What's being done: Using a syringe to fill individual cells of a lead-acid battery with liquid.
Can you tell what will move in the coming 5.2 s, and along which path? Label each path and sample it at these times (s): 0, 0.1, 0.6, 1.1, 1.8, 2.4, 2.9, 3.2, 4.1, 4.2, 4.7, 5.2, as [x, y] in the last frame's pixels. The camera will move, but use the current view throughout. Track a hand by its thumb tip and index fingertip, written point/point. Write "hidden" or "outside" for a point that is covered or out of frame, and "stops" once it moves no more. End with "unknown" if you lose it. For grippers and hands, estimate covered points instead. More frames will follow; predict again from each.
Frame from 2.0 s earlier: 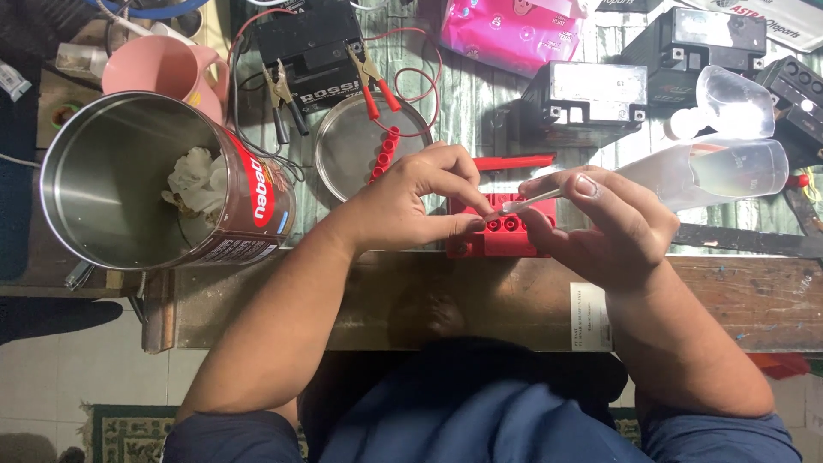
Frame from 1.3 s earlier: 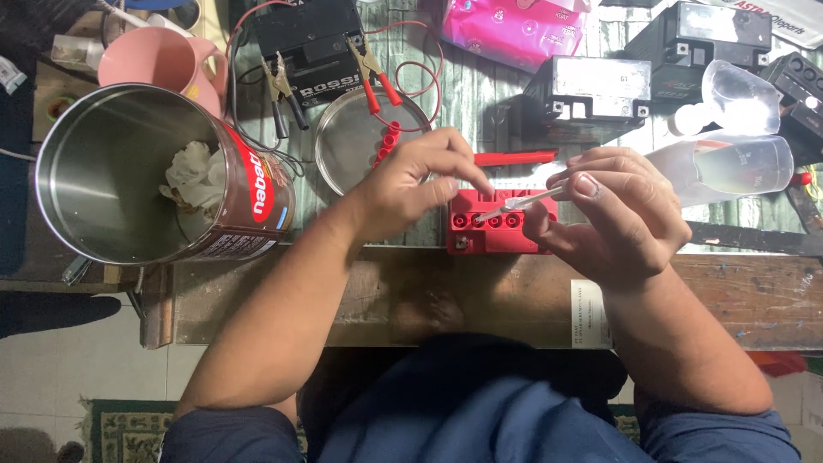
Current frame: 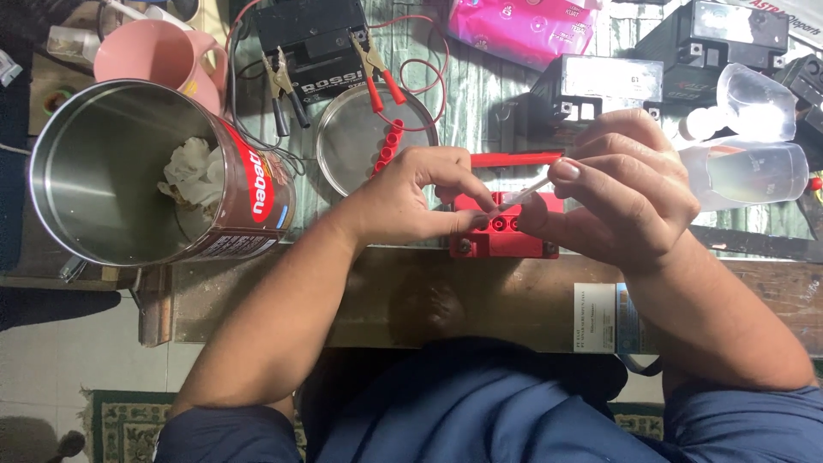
thin clear plastic syringe: [512, 202] [511, 202] [510, 202] [511, 203] [512, 205] [510, 207] [506, 209] [505, 209] [504, 211] [504, 211] [557, 204] outside
left hand: [485, 221]/[492, 211] [483, 221]/[492, 211] [465, 206]/[490, 209] [462, 201]/[483, 207] [453, 197]/[483, 204] [453, 198]/[483, 206] [455, 200]/[483, 205] [454, 199]/[483, 205] [453, 200]/[484, 205] [453, 200]/[484, 205] [458, 194]/[483, 203] [498, 215]/[518, 224]
right hand: [519, 194]/[560, 169] [517, 197]/[556, 167] [521, 192]/[550, 170] [523, 196]/[547, 171] [524, 202]/[543, 178] [522, 205]/[540, 185] [520, 214]/[537, 188] [518, 215]/[535, 192] [520, 215]/[528, 197] [520, 216]/[528, 198] [572, 218]/[607, 192] outside

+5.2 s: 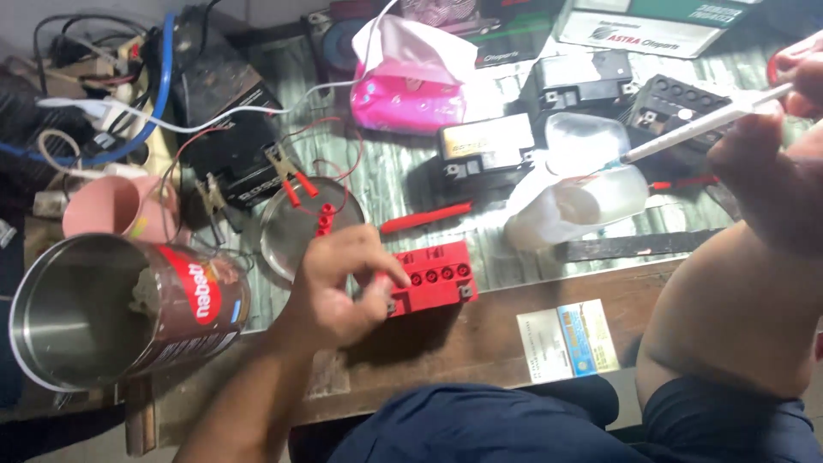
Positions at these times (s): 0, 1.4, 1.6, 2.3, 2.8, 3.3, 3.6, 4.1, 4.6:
thin clear plastic syringe: [707, 122] [613, 170] [608, 172] [608, 171] [608, 171] [610, 170] stops
left hand: [386, 281]/[403, 285] [610, 176]/[614, 169] [611, 180]/[614, 169] [613, 184]/[610, 176] [610, 185]/[604, 180] [608, 184]/[605, 183] [608, 188]/[603, 181] [604, 189]/[601, 183] [605, 191]/[597, 185]
right hand: [751, 118]/[785, 67] [634, 168]/[643, 168] [628, 177]/[646, 177] [637, 173]/[646, 174] [639, 160]/[642, 168] [644, 160]/[643, 169] [652, 161]/[643, 158] [652, 151]/[652, 147] [657, 149]/[658, 144]

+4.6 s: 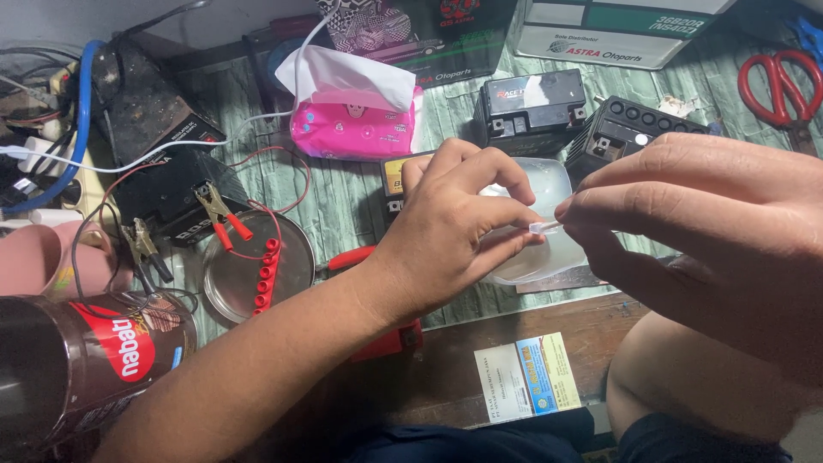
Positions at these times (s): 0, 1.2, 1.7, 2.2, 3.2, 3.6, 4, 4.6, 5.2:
thin clear plastic syringe: [539, 228] [541, 226] [612, 268] [542, 345] [319, 349] [316, 349] [310, 347] [287, 350] [280, 354]
left hand: [540, 241]/[530, 235] [541, 240]/[529, 235] [583, 281]/[596, 271] [429, 424]/[448, 414] [306, 359]/[313, 351] [301, 359]/[305, 355] [305, 359]/[318, 340] [284, 354]/[286, 358] [281, 353]/[281, 360]
right hand: [568, 221]/[568, 216] [582, 214]/[587, 200] [742, 266]/[788, 301] [730, 363]/[692, 317] [356, 339]/[359, 343] [359, 342]/[366, 342] [339, 352]/[344, 345] [326, 345]/[300, 346] [317, 352]/[285, 348]

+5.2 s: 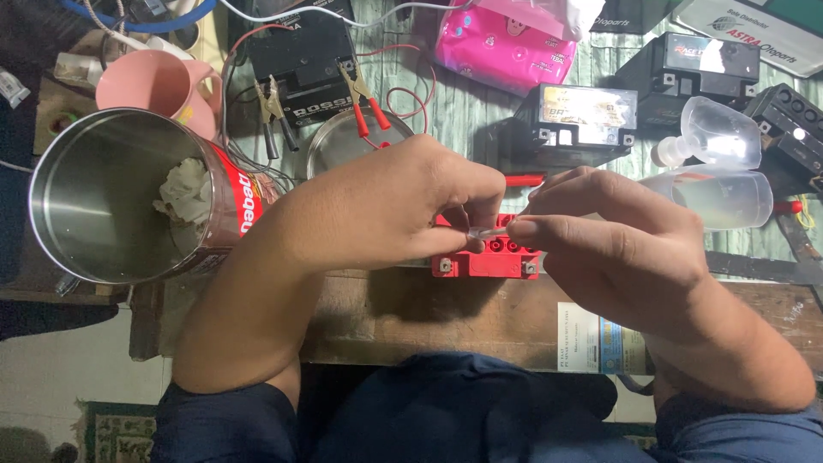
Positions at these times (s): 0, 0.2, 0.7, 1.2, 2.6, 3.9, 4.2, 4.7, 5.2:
thin clear plastic syringe: [484, 233] [483, 235] [480, 233] [479, 234] [478, 235] [473, 234] [473, 234] [517, 248] [782, 247]
left hand: [466, 237]/[470, 242] [465, 237]/[472, 242] [461, 235]/[471, 238] [456, 234]/[469, 239] [462, 240]/[464, 239] [461, 238]/[466, 241] [463, 241]/[465, 241] [527, 262]/[520, 255] [798, 260]/[808, 243]
right hand: [540, 235]/[522, 221] [530, 237]/[519, 219] [529, 234]/[513, 223] [528, 231]/[507, 224] [507, 236]/[496, 236] [509, 234]/[489, 244] [506, 236]/[490, 242] [554, 274]/[535, 249] [773, 299]/[797, 257]

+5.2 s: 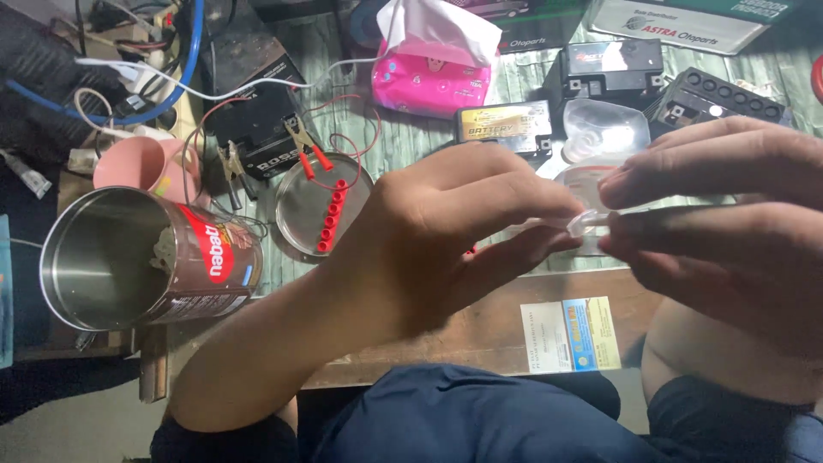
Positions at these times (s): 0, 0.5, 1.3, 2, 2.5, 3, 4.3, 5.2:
thin clear plastic syringe: [583, 223] [740, 163] [635, 158] [627, 166] [624, 168] stops
left hand: [561, 231]/[571, 216] [757, 177]/[774, 148] [626, 172]/[643, 154] [631, 173]/[627, 169] [627, 179]/[619, 169] [625, 182]/[604, 176] [624, 184]/[603, 189] [622, 190]/[604, 191]
right hand: [619, 269]/[612, 229] [743, 175]/[768, 160] [657, 141]/[637, 141] [638, 151]/[643, 148] [643, 158]/[644, 148] [643, 163]/[646, 152] [652, 166]/[650, 149] [655, 156]/[657, 152]

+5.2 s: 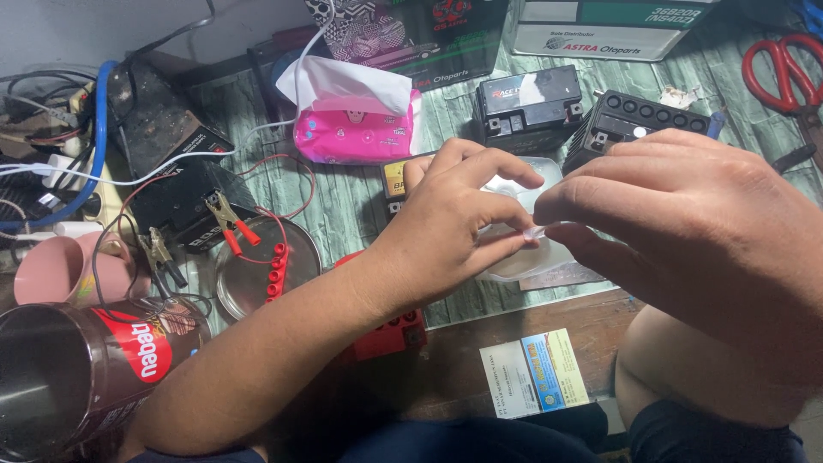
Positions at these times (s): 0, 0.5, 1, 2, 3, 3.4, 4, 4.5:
right hand: [552, 222]/[554, 218] [552, 226]/[553, 222] [551, 232]/[549, 222] [555, 226]/[560, 221] [566, 232]/[569, 220] [565, 240]/[573, 226] [573, 244]/[573, 228] [608, 250]/[634, 258]

